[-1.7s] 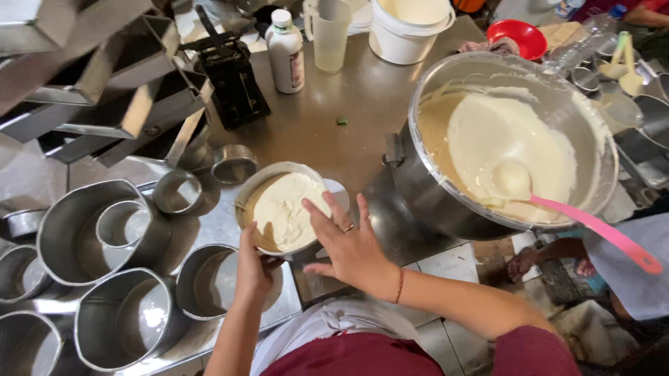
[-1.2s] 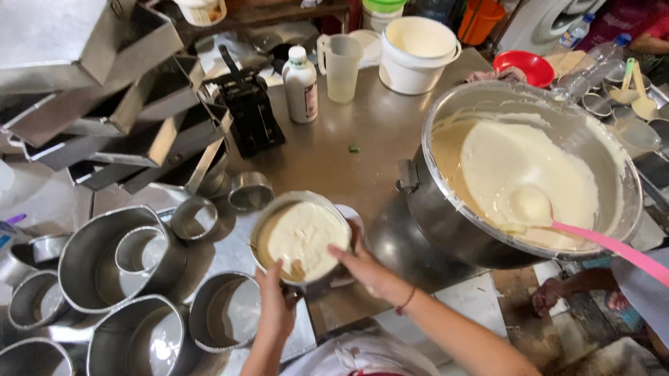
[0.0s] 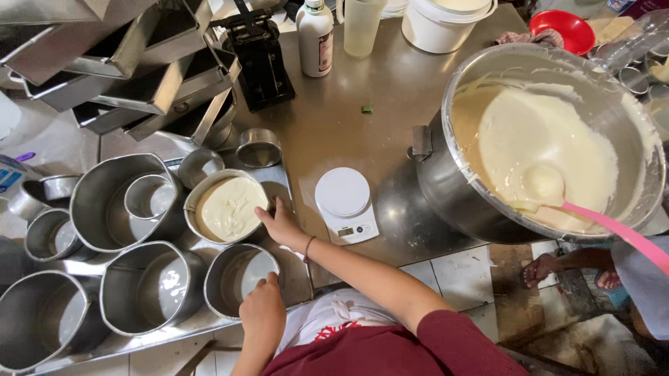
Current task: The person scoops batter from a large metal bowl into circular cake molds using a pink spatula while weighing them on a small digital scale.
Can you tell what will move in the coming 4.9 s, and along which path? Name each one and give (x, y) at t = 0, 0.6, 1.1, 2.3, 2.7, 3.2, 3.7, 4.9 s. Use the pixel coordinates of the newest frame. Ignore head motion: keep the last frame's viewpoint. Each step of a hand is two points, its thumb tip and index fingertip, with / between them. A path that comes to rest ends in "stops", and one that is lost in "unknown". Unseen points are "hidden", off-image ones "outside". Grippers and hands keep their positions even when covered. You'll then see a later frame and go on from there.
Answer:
small white digital scale: (345, 203) (353, 173) (390, 125) stops
black mechanical dial scale: (260, 63) (260, 63) (260, 63) (313, 118) (348, 158) (347, 178) (336, 162) (345, 170)
left hand: (266, 296)/(274, 289) (281, 280)/(275, 267) (260, 294)/(256, 275) (289, 234)/(286, 210) (316, 183)/(304, 140) (330, 217)/(321, 216) (379, 264)/(386, 242) (118, 234)/(99, 258)
right hand: (257, 208)/(278, 196) (340, 215)/(332, 200) (272, 67)/(284, 49) (348, 100)/(328, 89) (390, 134)/(372, 130) (346, 183)/(366, 151) (367, 142)/(350, 121) (371, 189)/(362, 159)

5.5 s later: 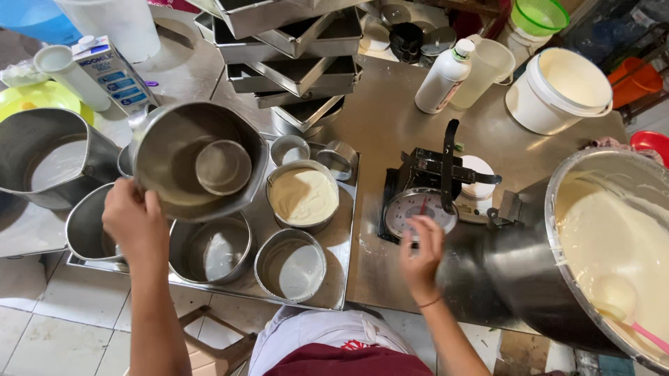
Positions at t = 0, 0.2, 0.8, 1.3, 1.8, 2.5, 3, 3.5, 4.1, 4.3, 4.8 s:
large deep metal cake mold: (199, 161) (211, 190) (118, 235) (146, 253) (434, 223) (499, 150) (502, 149) (509, 142) (492, 142) (460, 170) (443, 289)
small round metal cake mold: (223, 167) (238, 197) (246, 147) (228, 177) (242, 191) stops
pink-handled ladle spatula: (640, 329) (640, 329) (640, 329) (640, 329) (640, 329) (640, 329) (640, 329) (640, 329) (640, 329) (640, 329) outside
left hand: (144, 196)/(143, 202) (142, 226)/(141, 238) (64, 310)/(62, 320) (92, 307)/(79, 334) (353, 209)/(349, 196) (440, 137)/(433, 127) (449, 139)/(429, 143) (422, 162)/(407, 151) (453, 154)/(414, 160) (403, 185)/(406, 179) (383, 278)/(396, 285)
right hand: (410, 231)/(408, 221) (324, 235)/(323, 223) (279, 150)/(273, 116) (250, 173)/(235, 167) (502, 322)/(531, 240) (493, 203)/(572, 172) (491, 205)/(552, 178) (489, 223)/(551, 198) (490, 207)/(496, 204) (533, 260)/(540, 257) outside

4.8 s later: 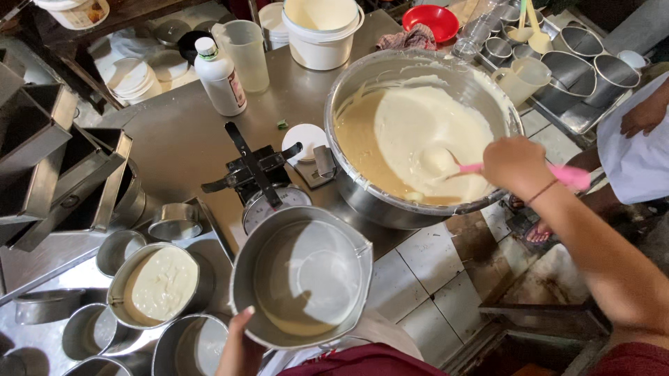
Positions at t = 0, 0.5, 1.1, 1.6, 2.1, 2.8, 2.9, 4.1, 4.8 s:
large deep metal cake mold: (301, 277) (319, 256) (323, 236) stops
pink-handled ladle spatula: (491, 168) (453, 152) (469, 98) (421, 220) (401, 242) (429, 157) (422, 166) (448, 245) (457, 192)
left hand: (252, 309)/(275, 300) (273, 285)/(290, 275) (275, 267)/(281, 268) (276, 268)/(281, 271) (277, 270)/(282, 268) (278, 271)/(280, 267) stops
right hand: (480, 166)/(506, 172) (423, 154)/(425, 164) (485, 133)/(475, 125) (447, 245)/(417, 229) (414, 261)/(401, 269) (420, 166)/(417, 176) (396, 170)/(397, 182) (449, 255)/(433, 251) (465, 253)/(482, 275)

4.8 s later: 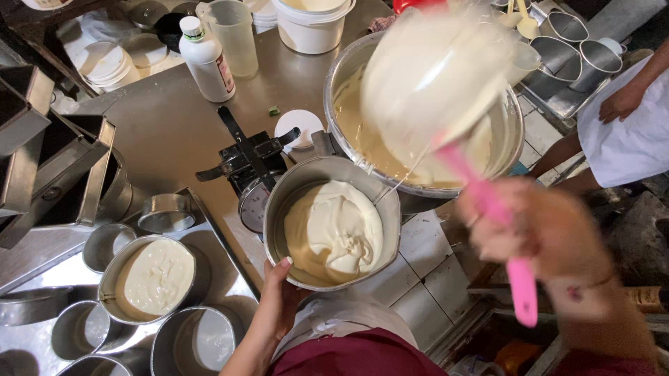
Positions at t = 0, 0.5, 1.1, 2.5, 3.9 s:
pink-handled ladle spatula: (465, 172) (421, 130) (442, 111) (474, 97) (468, 184)
right hand: (483, 230)/(500, 252) (411, 132)/(384, 122) (460, 117)/(444, 117) (489, 111)/(473, 127) (477, 200)/(464, 207)

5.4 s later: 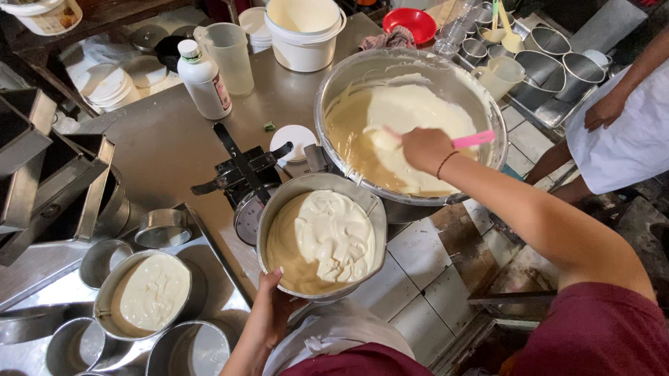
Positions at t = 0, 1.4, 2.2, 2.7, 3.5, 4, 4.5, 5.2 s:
large deep metal cake mold: (321, 236) (323, 236) (326, 235) (325, 236) (325, 235) (320, 233) (324, 238) (280, 239)
pink-handled ladle spatula: (429, 142) (416, 228) (435, 146) (412, 159) (455, 169) (402, 220) (475, 139) (460, 181)
left hand: (278, 272)/(285, 267) (278, 268)/(286, 264) (282, 268)/(289, 258) (282, 271)/(287, 257) (280, 269)/(287, 262) (278, 271)/(281, 263) (282, 275)/(289, 265) (218, 289)/(253, 273)
right hand: (418, 145)/(411, 152) (435, 240)/(414, 229) (452, 156)/(431, 171) (390, 165)/(394, 174) (477, 188)/(460, 167) (408, 235)/(392, 230) (482, 163)/(464, 180) (423, 145)/(429, 137)

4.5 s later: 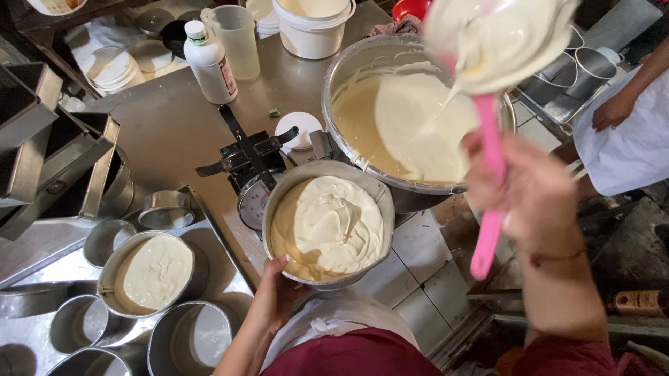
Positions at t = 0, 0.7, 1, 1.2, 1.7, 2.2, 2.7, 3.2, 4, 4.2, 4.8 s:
large deep metal cake mold: (328, 223) (284, 221) (267, 180) (237, 136) (231, 131) (242, 138) (245, 142) (228, 118) (229, 119) (229, 118) (235, 124)
pink-handled ladle spatula: (487, 120) (469, 164) stops
left hand: (285, 257)/(292, 249) (222, 268)/(256, 255) (198, 225)/(243, 206) (183, 173)/(217, 163) (186, 157)/(218, 165) (188, 156)/(218, 168) (186, 158)/(208, 165) (182, 156)/(207, 154) (191, 140)/(193, 157) (193, 142)/(192, 156) (199, 156)/(201, 162)
right hand: (494, 145)/(475, 161) (432, 130)/(438, 122) (351, 175)/(349, 139) (286, 153)/(306, 108) (267, 143)/(282, 109) (276, 144)/(306, 106) (275, 147)/(307, 115) (276, 133)/(299, 93) (267, 123)/(295, 91) (266, 122)/(295, 91) (279, 135)/(301, 97)

